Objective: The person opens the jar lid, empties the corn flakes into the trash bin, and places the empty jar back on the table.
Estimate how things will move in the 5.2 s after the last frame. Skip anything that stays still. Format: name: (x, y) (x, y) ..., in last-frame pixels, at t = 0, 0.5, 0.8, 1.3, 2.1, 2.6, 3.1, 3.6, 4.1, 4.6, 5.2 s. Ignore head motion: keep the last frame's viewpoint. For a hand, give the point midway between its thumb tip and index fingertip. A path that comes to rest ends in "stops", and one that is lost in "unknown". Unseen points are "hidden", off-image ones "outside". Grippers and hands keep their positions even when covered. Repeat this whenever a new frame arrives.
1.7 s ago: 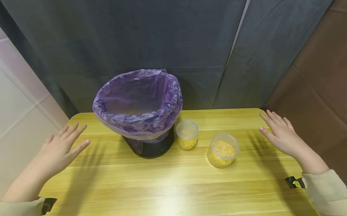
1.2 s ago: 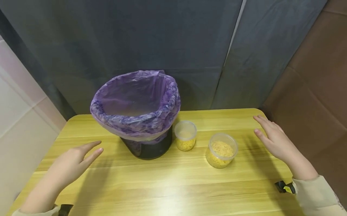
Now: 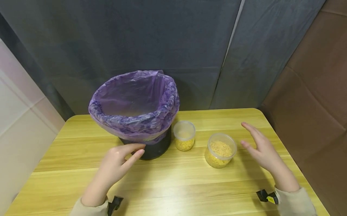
large clear jar of corn flakes: (220, 152) (220, 152) (220, 152) (220, 152) (220, 152) (220, 152) (218, 152) (217, 153) (216, 155) (215, 156) (209, 162)
round translucent jar lid: (222, 146) (222, 146) (222, 146) (222, 146) (222, 146) (222, 146) (221, 147) (218, 148) (218, 150) (217, 151) (210, 158)
left hand: (137, 148) (157, 147) (169, 148) (185, 149) (198, 150) (202, 151) (203, 151) (202, 150) (202, 150) (201, 152) (193, 159)
right hand: (232, 132) (223, 136) (220, 138) (215, 141) (211, 144) (210, 144) (210, 145) (209, 146) (207, 147) (206, 149) (199, 157)

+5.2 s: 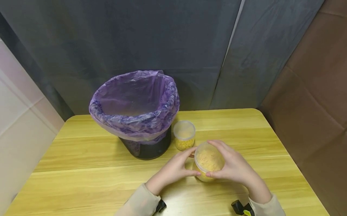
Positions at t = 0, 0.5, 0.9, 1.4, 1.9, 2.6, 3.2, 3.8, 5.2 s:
large clear jar of corn flakes: (209, 162) (202, 170) (198, 174) (194, 175) (193, 173) stops
round translucent jar lid: (210, 157) (203, 165) (199, 170) (195, 172) stops
left hand: (193, 159) (187, 165) (182, 169) (177, 172) (181, 169) stops
right hand: (199, 157) (193, 164) (188, 169) (184, 172) (183, 169) (185, 166) stops

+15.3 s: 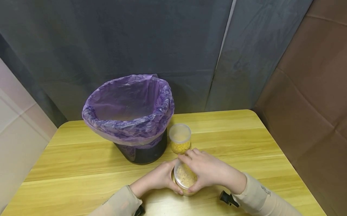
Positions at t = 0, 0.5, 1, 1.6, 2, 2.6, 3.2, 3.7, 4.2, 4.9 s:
round translucent jar lid: (188, 173) (188, 173) (188, 174) (188, 173) (188, 173) (188, 172) (188, 170) (194, 163) (204, 157) (214, 154)
right hand: (176, 172) (177, 173) (179, 175) (175, 172) (178, 171) (179, 171) (180, 168) (186, 161) (196, 154) (205, 152)

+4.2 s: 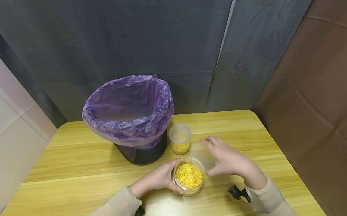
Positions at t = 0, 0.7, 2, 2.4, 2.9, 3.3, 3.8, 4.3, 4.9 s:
large clear jar of corn flakes: (189, 177) (189, 176) (189, 177) (189, 177) (189, 177) (190, 177) (190, 182) (183, 183) (174, 177)
round translucent jar lid: (204, 157) (213, 154) (219, 159) stops
right hand: (196, 154) (205, 152) (210, 157) stops

